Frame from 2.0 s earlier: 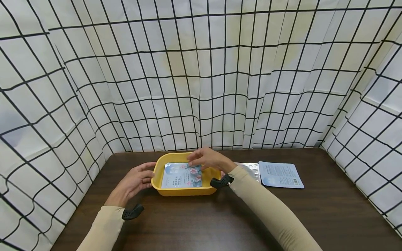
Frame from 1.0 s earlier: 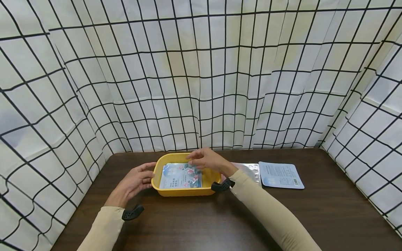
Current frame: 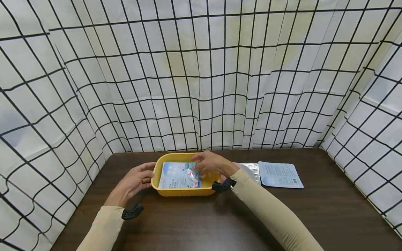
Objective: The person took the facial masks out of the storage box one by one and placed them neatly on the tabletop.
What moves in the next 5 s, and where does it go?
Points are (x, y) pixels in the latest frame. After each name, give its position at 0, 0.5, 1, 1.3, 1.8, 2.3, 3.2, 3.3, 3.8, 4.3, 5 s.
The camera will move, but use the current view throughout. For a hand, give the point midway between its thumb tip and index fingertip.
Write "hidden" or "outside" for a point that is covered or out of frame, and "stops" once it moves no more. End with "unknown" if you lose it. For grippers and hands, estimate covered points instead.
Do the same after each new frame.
blue floral facial mask packet: (180, 176) (179, 175) (179, 174) (181, 171) (188, 165) (198, 162) (216, 165) (218, 166) (228, 172) (237, 179) (245, 193)
right hand: (184, 164) (181, 170) (181, 166) (183, 161) (192, 154) (202, 152) (220, 155) (222, 156) (233, 163) (243, 171) (249, 183)

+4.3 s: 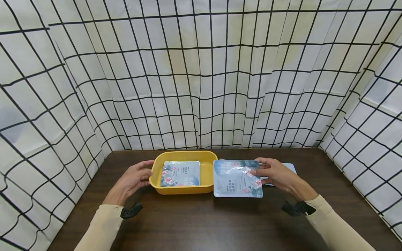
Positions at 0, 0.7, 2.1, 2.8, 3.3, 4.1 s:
blue floral facial mask packet: (237, 178) (245, 192) (237, 202) stops
right hand: (243, 170) (249, 182) (247, 180) (234, 161) (214, 156) (192, 156)

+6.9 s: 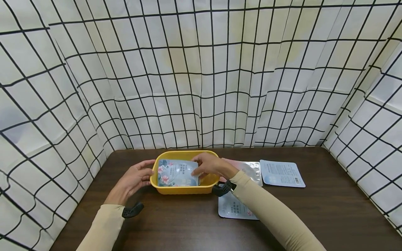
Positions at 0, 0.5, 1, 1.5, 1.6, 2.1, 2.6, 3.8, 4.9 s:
blue floral facial mask packet: (178, 173) (181, 169) (191, 164) (203, 162) (206, 162) (219, 163) (235, 166) (261, 182) (282, 195)
right hand: (183, 171) (186, 161) (196, 155) (208, 153) (212, 153) (227, 157) (242, 160) (266, 172) (286, 185)

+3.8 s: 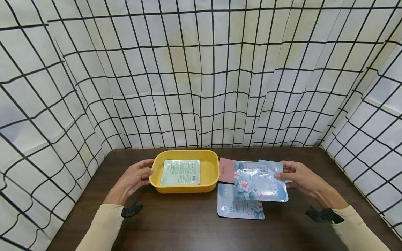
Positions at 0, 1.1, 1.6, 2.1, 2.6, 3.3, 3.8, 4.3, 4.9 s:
blue floral facial mask packet: (260, 181) (280, 196) (291, 203) (290, 205) (289, 204) (286, 203) (293, 200) stops
right hand: (265, 171) (285, 184) (295, 191) (294, 194) (293, 195) (290, 191) (289, 183) (273, 170) (256, 163)

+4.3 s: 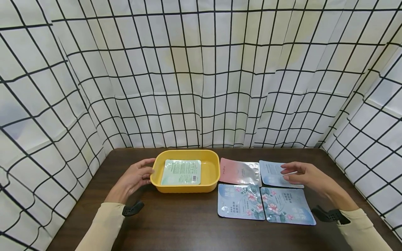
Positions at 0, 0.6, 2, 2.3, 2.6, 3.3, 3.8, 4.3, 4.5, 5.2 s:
right hand: (274, 171) (257, 163) (209, 153) (202, 154) (196, 155) (185, 158) (182, 160) (182, 157) (184, 153) (187, 156)

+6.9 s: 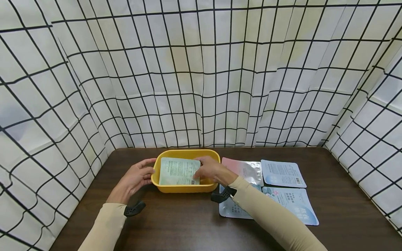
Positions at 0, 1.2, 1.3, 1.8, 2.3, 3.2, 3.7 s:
light green facial mask packet: (180, 172) (189, 164) (191, 164) (204, 166) (214, 171) (237, 188) (244, 207)
right hand: (183, 170) (193, 154) (196, 154) (209, 156) (219, 161) (242, 177) (248, 196)

